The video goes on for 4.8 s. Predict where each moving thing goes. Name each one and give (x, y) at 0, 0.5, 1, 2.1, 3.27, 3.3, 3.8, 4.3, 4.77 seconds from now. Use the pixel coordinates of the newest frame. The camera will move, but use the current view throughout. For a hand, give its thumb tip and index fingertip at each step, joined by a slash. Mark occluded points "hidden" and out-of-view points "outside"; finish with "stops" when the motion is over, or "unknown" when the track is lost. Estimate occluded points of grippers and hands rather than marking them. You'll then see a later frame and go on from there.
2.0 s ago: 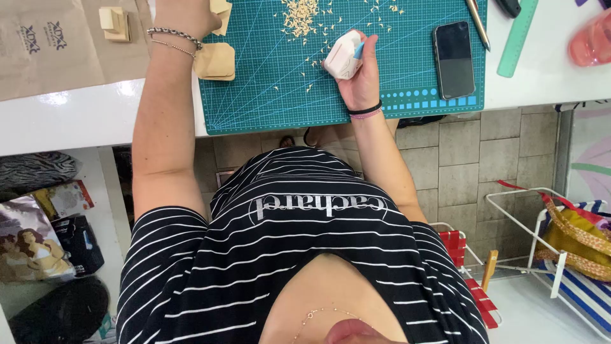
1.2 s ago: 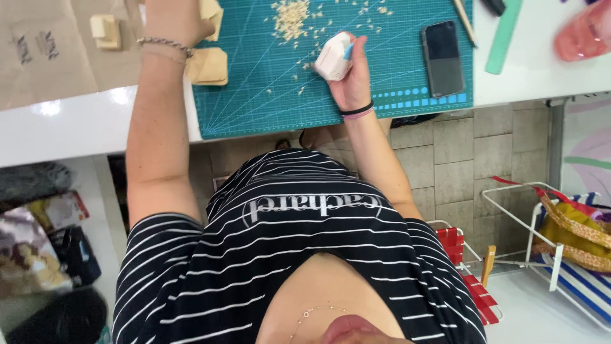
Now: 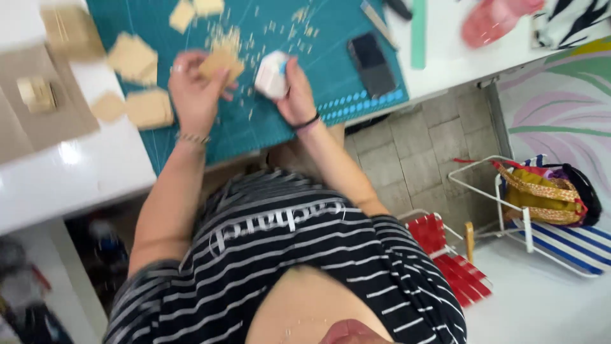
white corner punch with blue button: (272, 75) (272, 80) (273, 83) (266, 88) (269, 79) (269, 79) (267, 85) (271, 86) (269, 80)
square kraft paper card: (221, 66) (248, 83) (251, 85) (242, 90) (238, 81) (239, 82) (243, 89) (248, 87) (239, 86)
left hand: (225, 69)/(208, 60) (251, 84)/(238, 84) (256, 89)/(241, 85) (246, 93)/(238, 96) (228, 80)/(225, 74) (230, 82)/(228, 75) (238, 85)/(241, 77) (245, 88)/(233, 79) (234, 83)/(236, 78)
right hand: (293, 59)/(275, 55) (288, 67)/(269, 59) (283, 67)/(273, 68) (270, 82)/(261, 76) (285, 68)/(269, 59) (284, 69)/(268, 60) (274, 77)/(262, 67) (277, 74)/(268, 68) (282, 70)/(267, 60)

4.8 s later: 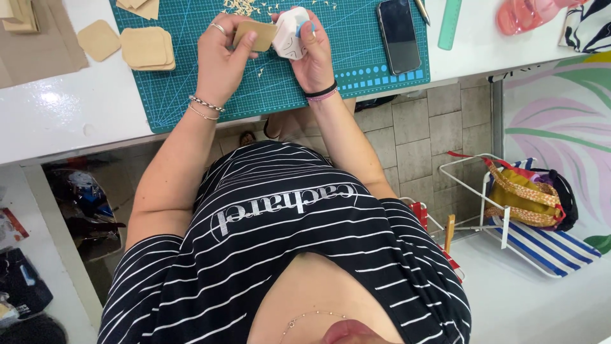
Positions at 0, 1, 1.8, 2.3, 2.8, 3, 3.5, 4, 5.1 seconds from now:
white corner punch with blue button: (291, 33) (282, 42) (281, 45) (288, 44) (290, 44) (290, 48) (293, 45) (303, 44) (304, 43)
square kraft paper card: (255, 36) (250, 44) (250, 50) (150, 47) (156, 55) stops
square kraft paper card: hidden outside outside outside outside outside outside (272, 46) (258, 40)
left hand: (253, 31)/(255, 25) (255, 41)/(247, 41) (258, 50)/(256, 39) (140, 33)/(121, 43) (145, 35)/(114, 7) (163, 5)/outside (204, 2)/outside (268, 37)/(268, 30) (261, 44)/(252, 40)
right hand: (308, 24)/(292, 10) (281, 34)/(279, 22) (281, 32)/(278, 21) (298, 37)/(287, 25) (298, 38)/(292, 24) (294, 41)/(295, 24) (297, 35)/(294, 21) (315, 35)/(300, 21) (316, 37)/(298, 22)

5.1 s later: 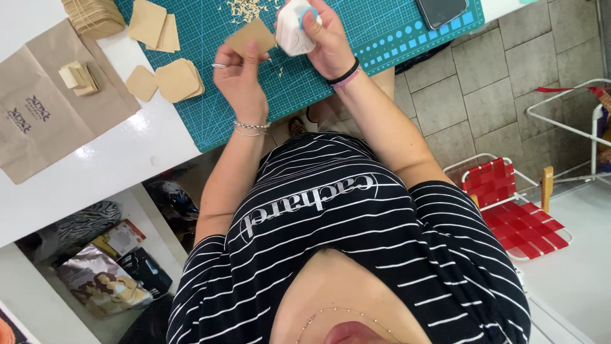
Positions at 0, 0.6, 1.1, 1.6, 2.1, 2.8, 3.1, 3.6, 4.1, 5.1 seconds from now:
white corner punch with blue button: (297, 28) (288, 37) (294, 35) (289, 31) (284, 40) (289, 32) (287, 36) (284, 43) (286, 32) (290, 31)
left hand: (254, 43)/(246, 41) (266, 42)/(254, 54) (267, 47)/(256, 42) (253, 44)/(257, 29) (253, 46)/(261, 34) (242, 44)/(240, 28) (249, 41)/(234, 32) (257, 43)/(251, 40) (232, 39)/(223, 26) (253, 46)/(233, 28)
right hand: (306, 18)/(287, 5) (290, 39)/(274, 21) (295, 24)/(286, 17) (297, 19)/(279, 5) (286, 39)/(272, 18) (299, 14)/(282, 5) (295, 22)/(279, 8) (284, 33)/(272, 22) (296, 14)/(278, 8) (301, 16)/outside

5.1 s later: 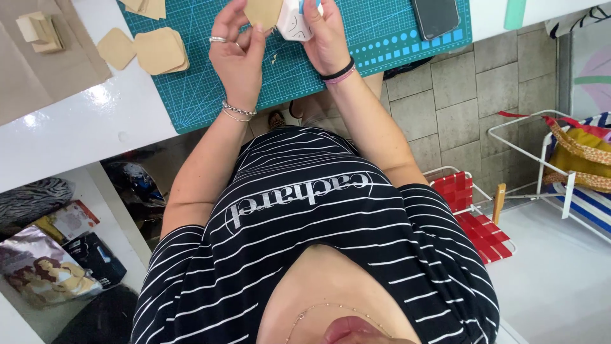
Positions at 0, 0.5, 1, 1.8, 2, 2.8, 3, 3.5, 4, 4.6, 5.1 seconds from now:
white corner punch with blue button: (297, 17) (304, 24) (301, 25) (297, 27) (298, 29) (292, 26) (293, 28) (297, 30) (293, 29) (290, 33) (292, 23)
square kraft paper card: (264, 11) (272, 19) (253, 23) (268, 30) (270, 31) (252, 24) (257, 28) (265, 30) (256, 35) (262, 34) (224, 33)
left hand: (258, 26)/(239, 2) (269, 35)/(252, 17) (244, 23)/(224, 12) (265, 36)/(252, 35) (269, 38)/(255, 35) (253, 27)/(238, 5) (257, 31)/(249, 6) (267, 34)/(257, 20) (257, 33)/(254, 17) (262, 34)/(253, 26) (206, 15)/(188, 43)

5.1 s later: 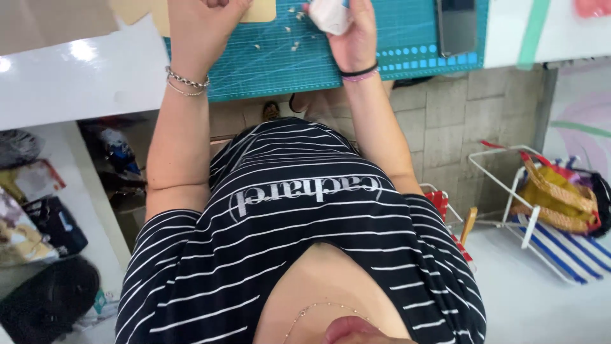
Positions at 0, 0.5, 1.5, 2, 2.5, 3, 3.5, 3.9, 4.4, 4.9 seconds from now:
white corner punch with blue button: (330, 13) (334, 4) (346, 3) (336, 3) (342, 7) (337, 13) (338, 16) (338, 18) (343, 20) (350, 19)
square kraft paper card: (254, 9) (186, 13) stops
left hand: outside/(219, 10) outside outside outside outside outside outside outside stops
right hand: outside outside outside outside outside outside outside outside (353, 1)/outside (356, 3)/outside

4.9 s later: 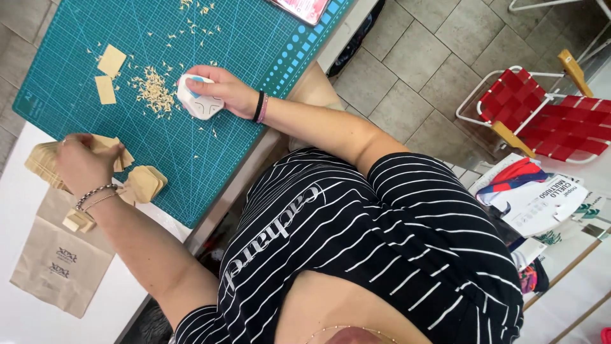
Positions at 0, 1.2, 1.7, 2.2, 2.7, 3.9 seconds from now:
white corner punch with blue button: (200, 96) (193, 95) (190, 100) (187, 98) (179, 104) (187, 98)
square kraft paper card: (105, 146) (161, 120) (164, 119) (163, 117) (157, 127) (159, 126)
left hand: (121, 144)/(91, 140) (155, 121)/(149, 120) (163, 116)/(158, 120) (168, 124)/(158, 129) (151, 128)/(151, 123) (158, 130)/(150, 119)
right hand: (188, 87)/(180, 85) (187, 79)/(178, 83) (188, 82)/(173, 84) (184, 83)/(172, 83) (177, 90)/(163, 91) (188, 80)/(173, 77)

